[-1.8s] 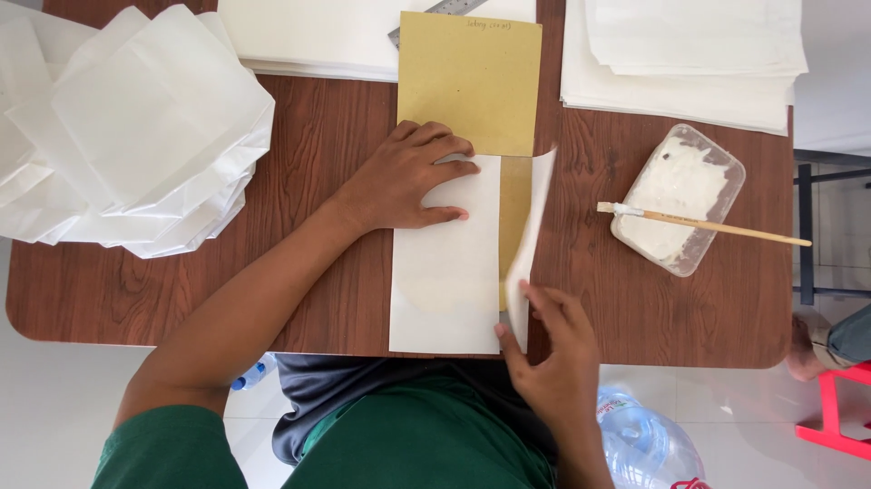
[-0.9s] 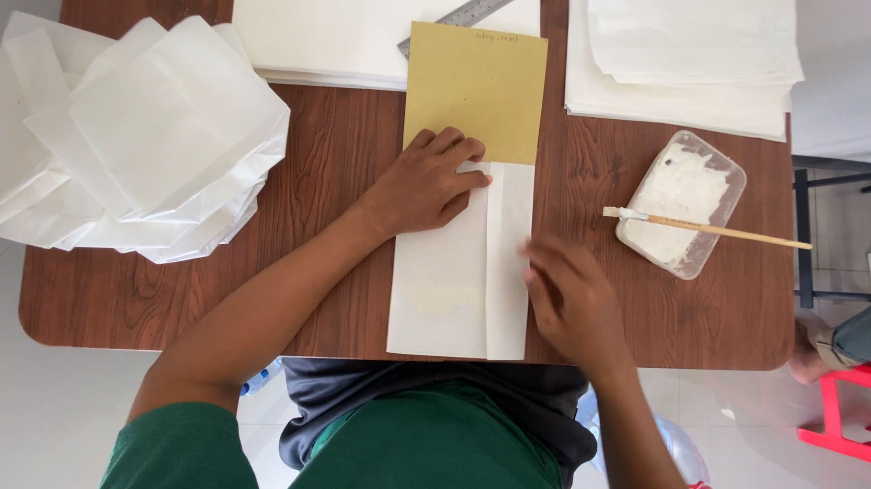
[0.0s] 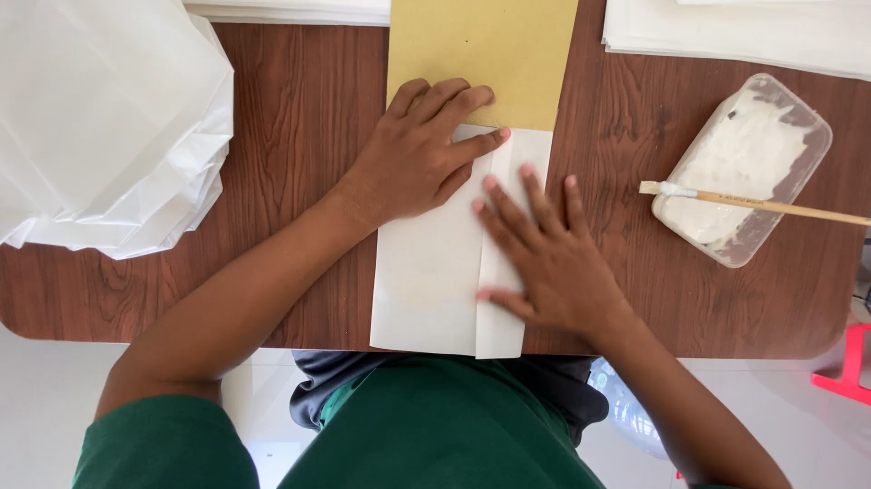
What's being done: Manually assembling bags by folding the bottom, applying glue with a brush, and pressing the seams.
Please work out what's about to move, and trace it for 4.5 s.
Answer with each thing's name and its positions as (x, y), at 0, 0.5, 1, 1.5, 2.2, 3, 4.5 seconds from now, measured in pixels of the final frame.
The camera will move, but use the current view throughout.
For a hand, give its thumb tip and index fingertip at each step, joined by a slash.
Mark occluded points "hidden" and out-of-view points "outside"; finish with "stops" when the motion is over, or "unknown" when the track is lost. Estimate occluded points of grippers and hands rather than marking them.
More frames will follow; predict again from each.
white paper sheet: (460, 242) (459, 240) (459, 242) (449, 231) (468, 228) (457, 229) (446, 223)
left hand: (480, 148)/(500, 137) (473, 144)/(496, 140) (465, 145)/(491, 142) (454, 139)/(478, 106) (474, 146)/(468, 110) (455, 132)/(493, 88) (477, 160)/(469, 124)
right hand: (474, 296)/(474, 204) (467, 420)/(447, 340) (511, 321)/(503, 296) (484, 339)/(526, 323) (547, 316)/(561, 333) (547, 256)/(535, 222) (446, 333)/(452, 233)

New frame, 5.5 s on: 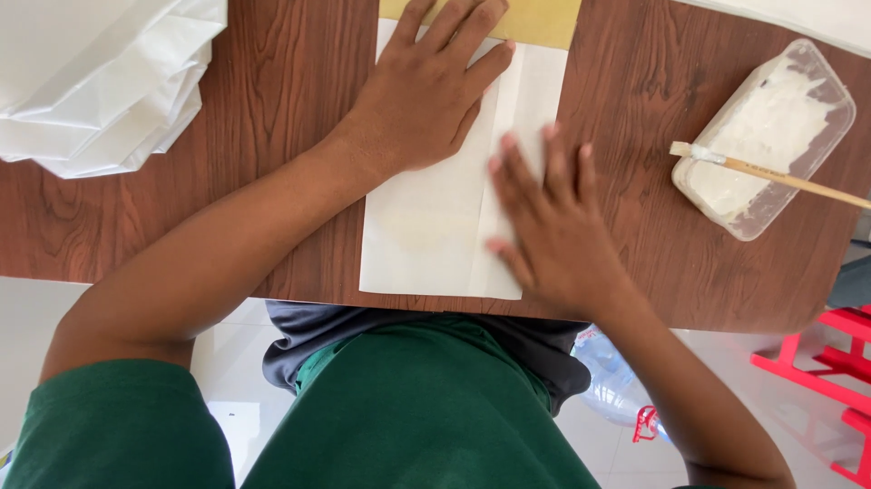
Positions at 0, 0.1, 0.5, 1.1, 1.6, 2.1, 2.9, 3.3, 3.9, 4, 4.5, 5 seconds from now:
white paper sheet: (459, 166) (457, 166) (460, 166) (483, 171) (500, 173) stops
wooden glue brush: (787, 179) (787, 179) (787, 179) (787, 179) (787, 179) (839, 176) outside outside outside outside (725, 213) (675, 245)
left hand: (480, 82)/(497, 53) (474, 82)/(497, 53) (472, 77)/(491, 57) (495, 102)/(486, 60) (481, 95)/(484, 58) (484, 93)/(491, 57) (494, 122)/(504, 52) (493, 131)/(498, 54) (489, 197)/(517, 29) (491, 197)/(520, 28) (491, 206)/(522, 23) (492, 209)/(522, 26)
right hand: (485, 243)/(489, 163) (466, 302)/(462, 225) (465, 315)/(444, 295) (551, 282)/(568, 254) (841, 215)/(781, 218) outside/(848, 218) outside outside outside outside (740, 262)/(713, 229) (661, 290)/(651, 247)

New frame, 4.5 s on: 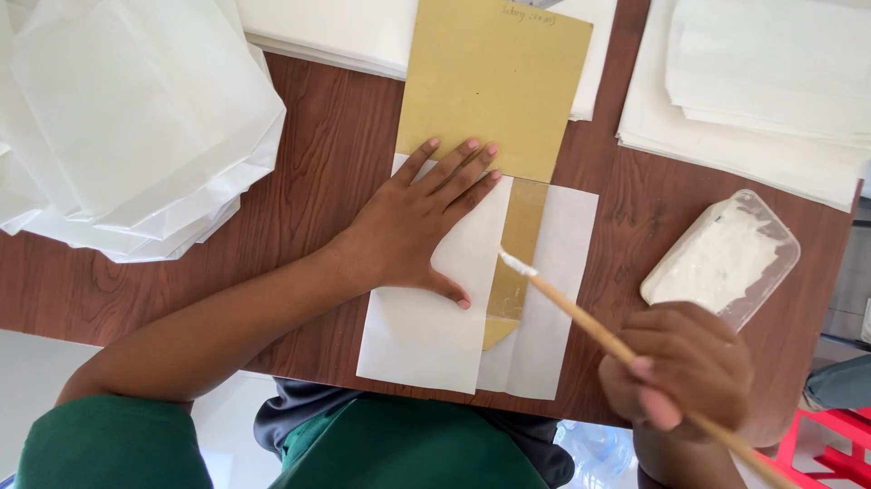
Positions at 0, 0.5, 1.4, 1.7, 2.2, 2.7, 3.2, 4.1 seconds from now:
wooden glue brush: (640, 365) (605, 385) (763, 377) (786, 378) (789, 381) (790, 326) (708, 370) (689, 295)
left hand: (468, 310)/(498, 171) (468, 315)/(497, 173) (497, 265)/(486, 185) (510, 253)/(486, 195) (503, 259)/(505, 213) (505, 271)/(524, 217) (487, 314)/(518, 192) (485, 326)/(515, 182)
right hand: (652, 408)/(642, 367) (594, 422)/(595, 373) (785, 409)/(729, 371) (812, 429)/(785, 381) (815, 424)/(778, 376) (827, 389)/(811, 346) (686, 371)/(665, 336) (671, 286)/(652, 278)

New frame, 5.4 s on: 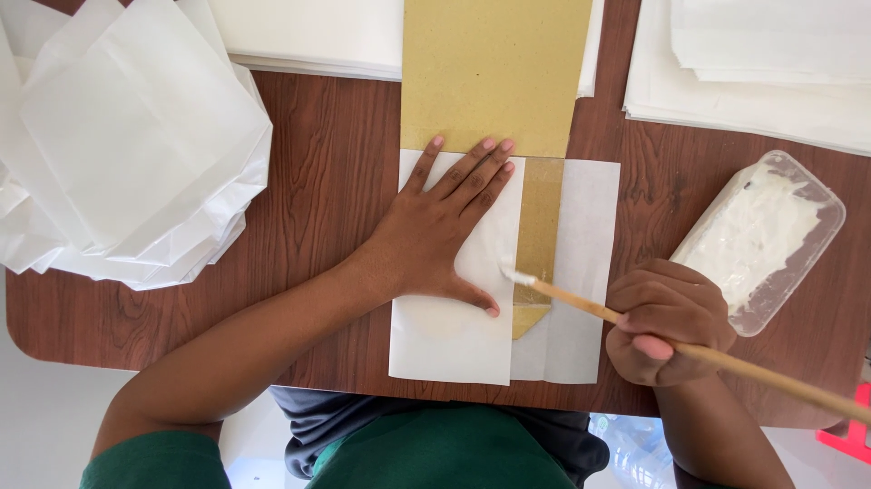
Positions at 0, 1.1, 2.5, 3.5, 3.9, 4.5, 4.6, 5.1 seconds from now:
wooden glue brush: (687, 345) (693, 302) (674, 310) (686, 303) (655, 319) (681, 336) (693, 330) (702, 319)
right hand: (653, 345)/(630, 323) (673, 294)/(661, 271) (636, 287)/(630, 258) (653, 279)/(644, 252) (618, 298)/(607, 271) (652, 323)/(629, 293) (663, 320)/(640, 286) (701, 319)/(694, 302)

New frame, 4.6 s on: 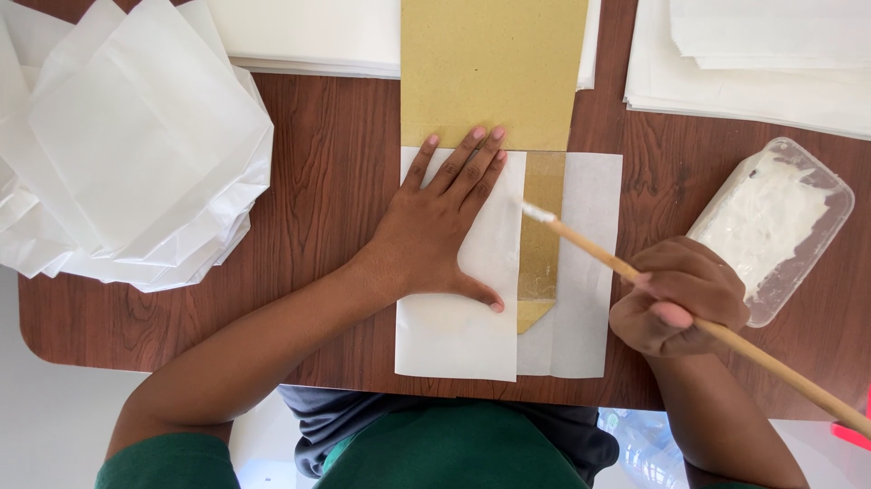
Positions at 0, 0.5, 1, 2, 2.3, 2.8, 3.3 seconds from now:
wooden glue brush: (698, 321) (708, 308) (707, 307) (718, 293) (705, 300) (691, 305) (694, 348)
right hand: (667, 310)/(645, 277) (707, 309)/(699, 292) (711, 311)/(687, 293) (726, 297)/(684, 290) (658, 288)/(627, 291) (653, 286)/(632, 276) (649, 337)/(625, 322)

